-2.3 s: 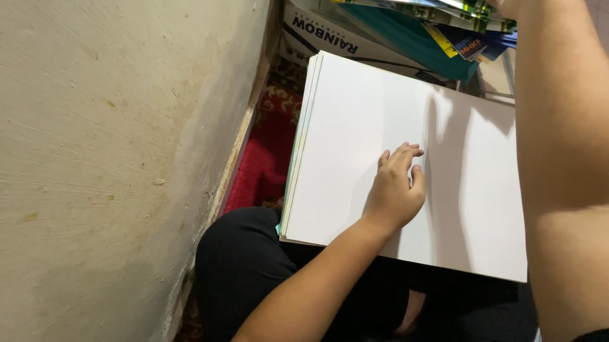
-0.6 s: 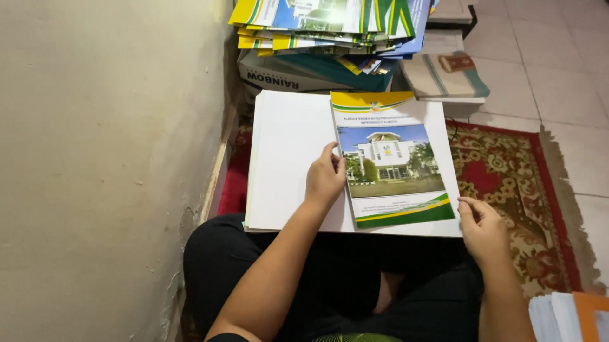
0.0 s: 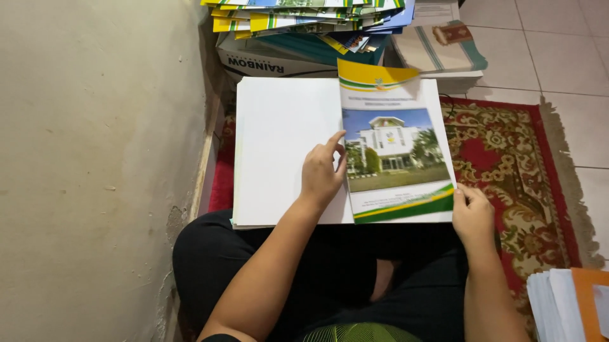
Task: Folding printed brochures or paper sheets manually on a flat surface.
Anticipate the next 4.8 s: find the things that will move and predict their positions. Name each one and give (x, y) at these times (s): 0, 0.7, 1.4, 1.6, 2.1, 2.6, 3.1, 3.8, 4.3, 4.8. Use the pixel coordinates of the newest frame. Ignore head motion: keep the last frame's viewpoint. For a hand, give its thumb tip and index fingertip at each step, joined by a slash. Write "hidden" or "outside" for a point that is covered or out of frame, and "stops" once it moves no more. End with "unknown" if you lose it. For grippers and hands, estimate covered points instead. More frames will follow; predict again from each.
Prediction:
yellow and green printed brochure: (395, 144) (408, 156) (404, 148) (410, 146) (415, 143) (417, 128) (354, 144) (353, 150) (352, 151) (348, 147)
left hand: (342, 157)/(343, 133) (352, 173)/(354, 155) (358, 183)/(351, 148) (361, 185)/(351, 147) (361, 183)/(353, 149) (340, 167)/(353, 151) (258, 167)/(261, 132) (352, 170)/(360, 156) (345, 168)/(352, 147) (337, 168)/(343, 138)
right hand: (458, 191)/(458, 184) (462, 188)/(469, 169) (466, 168)/(464, 154) (478, 161)/(470, 149) (457, 162)/(441, 152) (383, 182)/(372, 157) (372, 196)/(353, 164) (369, 192)/(354, 167) (351, 183)/(350, 158) (342, 142)/(342, 119)

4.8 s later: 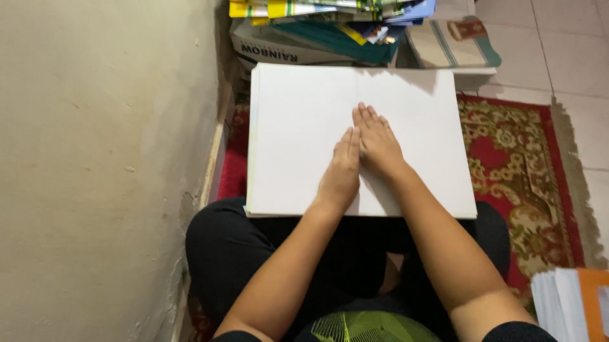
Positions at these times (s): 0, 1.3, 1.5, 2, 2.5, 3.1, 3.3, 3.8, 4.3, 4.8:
left hand: (348, 160)/(357, 131) (343, 158)/(347, 128) (348, 156)/(342, 127) (336, 159)/(337, 128) (339, 160)/(339, 129) (339, 159)/(344, 139) (342, 158)/(348, 146) (381, 196)/(374, 167) (369, 88)/(355, 68) (371, 136)/(361, 111)
right hand: (353, 136)/(354, 112) (350, 116)/(357, 94) (353, 150)/(362, 125) (347, 97)/(355, 77) (351, 157)/(360, 131) (342, 94)/(352, 73) (353, 103)/(362, 82) (384, 141)/(393, 120) stops

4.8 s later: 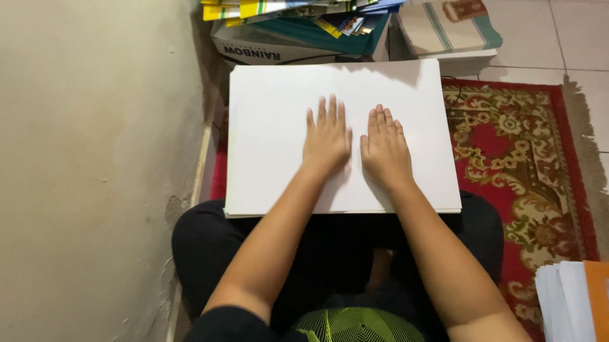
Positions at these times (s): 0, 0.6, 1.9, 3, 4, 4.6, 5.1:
yellow and green printed brochure: (341, 139) (343, 140) (332, 138) (280, 135) stops
yellow and green printed brochure: hidden hidden hidden (315, 69) (393, 139) (399, 141) (399, 136)
left hand: (349, 129)/(338, 105) (350, 118)/(345, 94) (345, 147)/(340, 122) (301, 121)/(303, 112) (334, 146)/(330, 141) (342, 154)/(341, 140) (352, 167)/(346, 131)
right hand: (363, 136)/(372, 114) (363, 139)/(371, 118) (360, 99)/(367, 85) (354, 162)/(356, 159) (507, 168)/(478, 159) (478, 178)/(479, 162) (471, 178)/(468, 163)

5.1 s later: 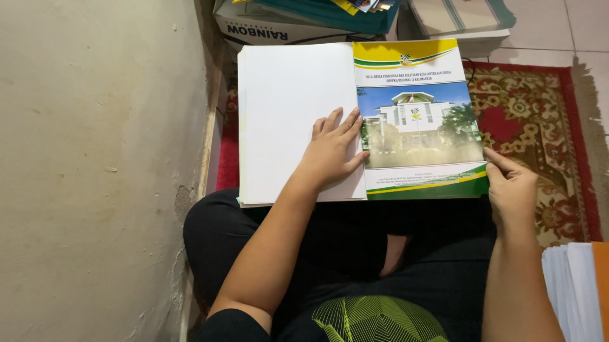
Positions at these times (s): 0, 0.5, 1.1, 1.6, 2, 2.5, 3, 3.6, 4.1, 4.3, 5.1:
yellow and green printed brochure: (417, 121) (420, 119) (421, 116) (421, 117) (433, 98) (355, 121) stops
left hand: (368, 153)/(361, 116) (370, 154)/(362, 115) (369, 151)/(361, 115) (368, 152)/(360, 115) (354, 142)/(361, 116) (221, 106)/(218, 65) (358, 133)/(354, 111) (353, 125)/(343, 103) (343, 126)/(337, 105) (342, 124)/(336, 103) (336, 133)/(335, 109)
right hand: (489, 163)/(487, 148) (494, 161)/(491, 146) (492, 160)/(490, 146) (494, 155)/(490, 138) (436, 140)/(435, 122) (365, 161)/(357, 132) (362, 158)/(356, 132) (347, 111)/(351, 84) (345, 114)/(352, 85) (338, 69)/(350, 45) (346, 113)/(352, 86)

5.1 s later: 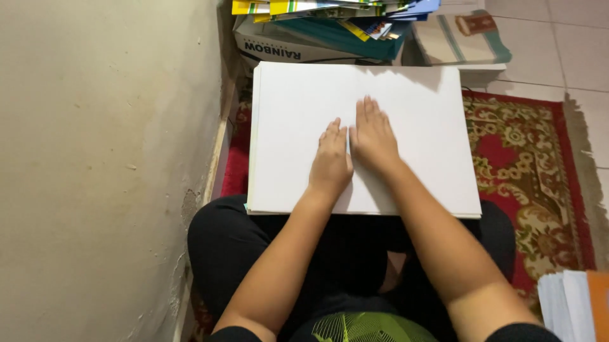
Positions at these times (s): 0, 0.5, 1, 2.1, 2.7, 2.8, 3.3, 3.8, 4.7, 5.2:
stack of unfolded white-backed brochures: (362, 143) (362, 143) (362, 143) (362, 143) (362, 143) (362, 143) (362, 143) (359, 141) (398, 164) (410, 105)
left hand: (342, 148)/(342, 126) (347, 152)/(348, 130) (383, 163)/(368, 136) (386, 155)/(374, 129) (357, 128)/(345, 100) (325, 134)/(321, 111) (259, 127)/(256, 128) (255, 125)/(262, 133) (303, 132)/(298, 125) (261, 137)/(244, 115)
right hand: (352, 130)/(359, 106) (362, 121)/(368, 100) (392, 158)/(401, 136) (394, 159)/(403, 135) (399, 159)/(415, 134) (418, 157)/(441, 133) (456, 155)/(460, 154) (456, 145)/(461, 148) (510, 179)/(509, 169) (535, 161)/(560, 175)

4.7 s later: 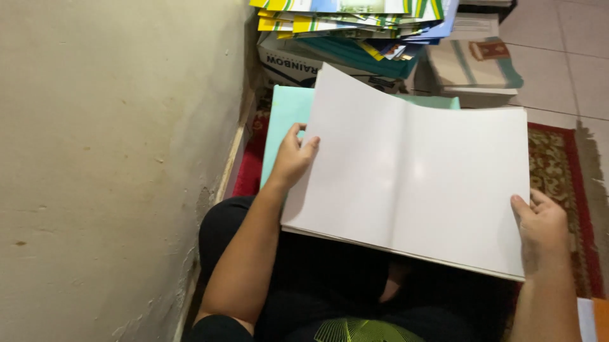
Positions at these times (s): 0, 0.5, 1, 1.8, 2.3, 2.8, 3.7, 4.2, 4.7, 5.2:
stack of unfolded white-backed brochures: (404, 176) (416, 119) (423, 126) (429, 125) (429, 127) (414, 116) (407, 111) (374, 152) stops
left hand: (316, 139)/(312, 133) (278, 138)/(265, 118) (273, 140)/(243, 109) (269, 107)/(276, 57) (290, 86)/(279, 67) (260, 131)/(256, 116) (280, 133)/(271, 119) (285, 152)/(276, 148) (300, 154)/(270, 134) (369, 182)/(373, 158)
right hand: (513, 198)/(513, 188) (536, 180)/(560, 195) (558, 167)/(583, 162) outside (445, 76)/outside outside (556, 166)/(562, 180) (470, 160)/(463, 162) (504, 161)/(500, 154) (374, 188)/(369, 162)

